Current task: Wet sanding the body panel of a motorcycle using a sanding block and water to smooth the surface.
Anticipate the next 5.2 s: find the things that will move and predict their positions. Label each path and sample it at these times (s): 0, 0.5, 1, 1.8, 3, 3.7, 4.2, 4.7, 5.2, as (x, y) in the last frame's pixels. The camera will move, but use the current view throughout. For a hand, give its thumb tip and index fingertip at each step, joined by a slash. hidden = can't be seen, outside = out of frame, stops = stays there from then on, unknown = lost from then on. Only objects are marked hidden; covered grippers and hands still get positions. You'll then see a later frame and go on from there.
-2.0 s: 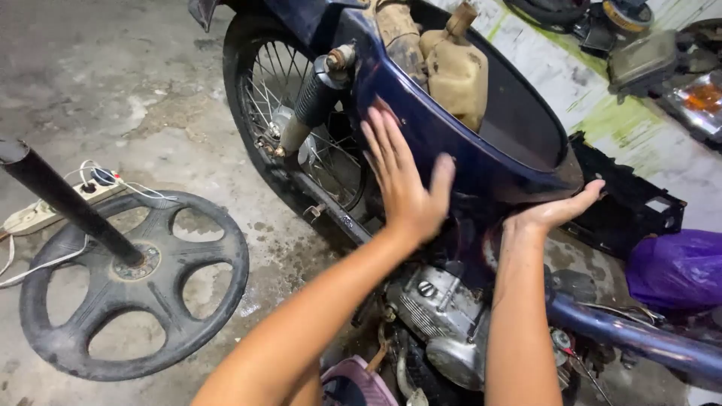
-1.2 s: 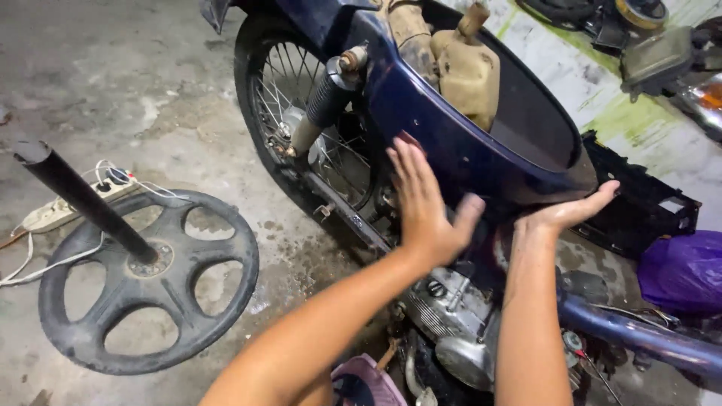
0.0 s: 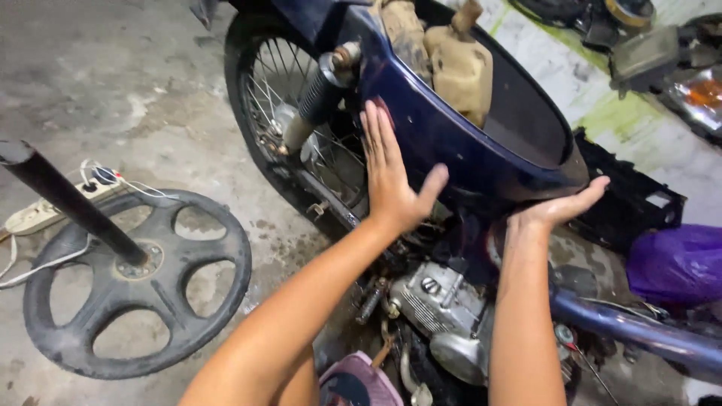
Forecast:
reddish-brown sandpaper piece: (380, 112) (370, 98) (376, 107) (380, 111) (380, 113) (393, 117) (412, 138) (480, 188) (454, 156)
left hand: (443, 167)/(380, 113) (419, 133)/(365, 95) (436, 147)/(373, 105) (444, 149)/(379, 108) (441, 160)/(380, 116) (457, 169)/(395, 116) (472, 210)/(439, 141) (480, 243)/(502, 199) (475, 223)/(483, 165)

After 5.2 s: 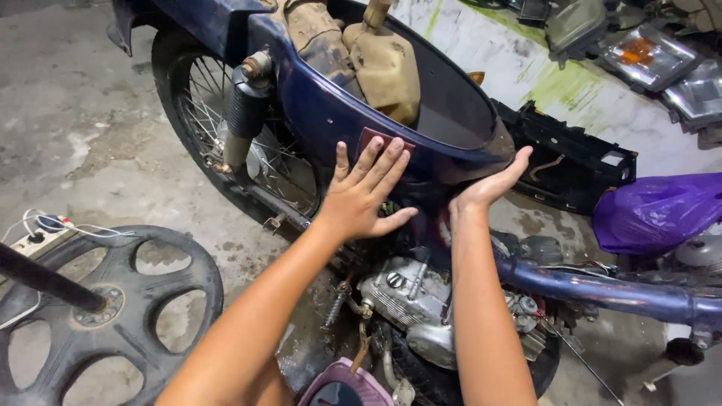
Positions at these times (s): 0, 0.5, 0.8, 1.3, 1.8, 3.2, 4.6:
reddish-brown sandpaper piece: (384, 149) (430, 179) (379, 165) (480, 171) (500, 163) (450, 169) (461, 167)
left hand: (417, 211)/(410, 154) (408, 229)/(447, 197) (361, 208)/(401, 185) (437, 222)/(493, 188) (455, 225)/(518, 185) (422, 238)/(473, 191) (428, 231)/(487, 187)
right hand: (526, 158)/(495, 120) (538, 146)/(490, 122) (540, 141)/(496, 119) (520, 157)/(474, 142) (456, 173)/(434, 182) (437, 187)/(427, 186) (443, 183)/(430, 188)

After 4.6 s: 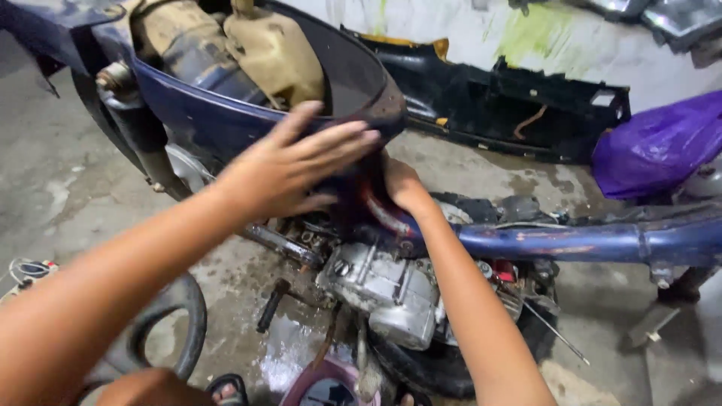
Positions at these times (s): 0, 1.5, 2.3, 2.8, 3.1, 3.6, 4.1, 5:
reddish-brown sandpaper piece: (347, 131) (389, 108) (285, 129) (367, 127) (338, 134) (276, 108) (300, 119) (388, 97)
left hand: (336, 206)/(374, 147) (383, 195)/(409, 132) (277, 194)/(313, 150) (354, 208)/(393, 146) (317, 214)/(363, 150) (284, 174)/(309, 144) (324, 144)/(312, 66) (403, 132)/(378, 25)

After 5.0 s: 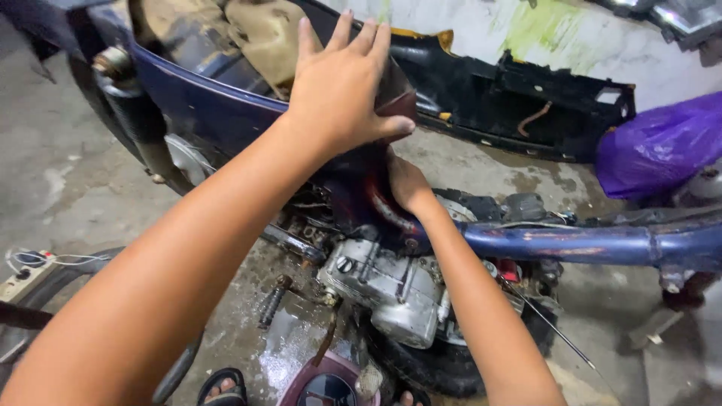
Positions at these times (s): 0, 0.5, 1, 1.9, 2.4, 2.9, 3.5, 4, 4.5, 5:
reddish-brown sandpaper piece: (394, 95) (399, 101) (324, 113) (234, 123) (186, 128) (269, 116) (237, 103) (268, 102) (285, 119) (187, 92)
left hand: (409, 130)/(385, 20) (421, 128)/(422, 33) (317, 180)/(352, 133) (398, 189)/(435, 117) (254, 189)/(213, 120) (326, 170)/(285, 111) (318, 168)/(242, 103) (323, 165)/(267, 94) (332, 170)/(289, 110) (280, 118)/(185, 84)
right hand: (388, 143)/(373, 161) (389, 146)/(372, 162) (388, 150)/(378, 165) (387, 160)/(378, 164) (389, 156)/(381, 166) (395, 172)/(400, 153) (389, 174)/(393, 153) (389, 175)/(392, 154) (385, 175)/(389, 154) (390, 171)/(393, 151)

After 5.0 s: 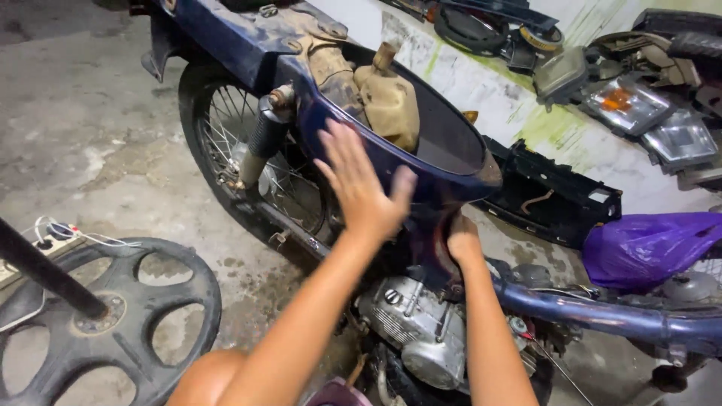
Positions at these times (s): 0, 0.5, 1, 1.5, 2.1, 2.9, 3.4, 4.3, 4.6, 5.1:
reddish-brown sandpaper piece: (345, 131) (371, 146) (395, 160) (391, 154) (412, 169) (366, 138) (390, 159) (375, 148) (331, 92) (324, 96)
left hand: (408, 166)/(348, 125) (431, 201)/(383, 153) (444, 203)/(398, 152) (442, 199)/(397, 148) (444, 211)/(410, 158) (425, 181)/(377, 133) (437, 200)/(392, 151) (431, 192)/(380, 143) (382, 128)/(331, 90) (384, 132)/(330, 93)
right hand: (441, 220)/(444, 204) (441, 219)/(444, 203) (444, 222)/(447, 207) (445, 223)/(448, 208) (450, 221)/(453, 207) stops

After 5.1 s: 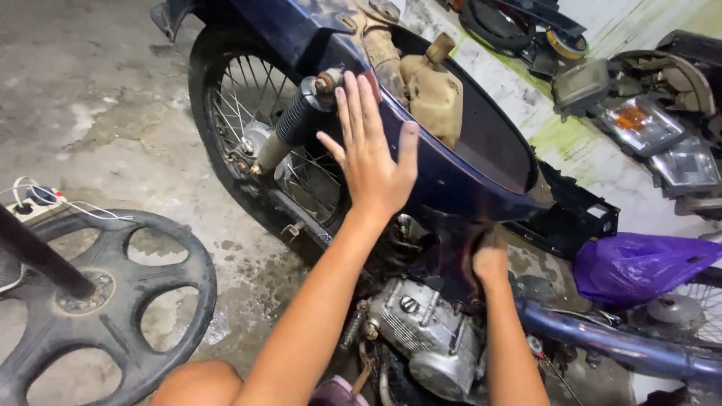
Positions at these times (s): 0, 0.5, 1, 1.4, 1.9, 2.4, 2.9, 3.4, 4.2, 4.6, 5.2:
reddish-brown sandpaper piece: (368, 88) (389, 106) (372, 106) (362, 103) (387, 104) (380, 109) (383, 111) (412, 136) (395, 127) (463, 165) (414, 135)
left hand: (429, 137)/(375, 86) (442, 155)/(390, 103) (429, 154)/(374, 105) (424, 151)/(368, 107) (445, 156)/(391, 103) (443, 165)/(389, 116) (444, 170)/(390, 118) (470, 193)/(422, 137) (450, 178)/(402, 126) (492, 220)/(462, 161) (477, 187)/(414, 130)

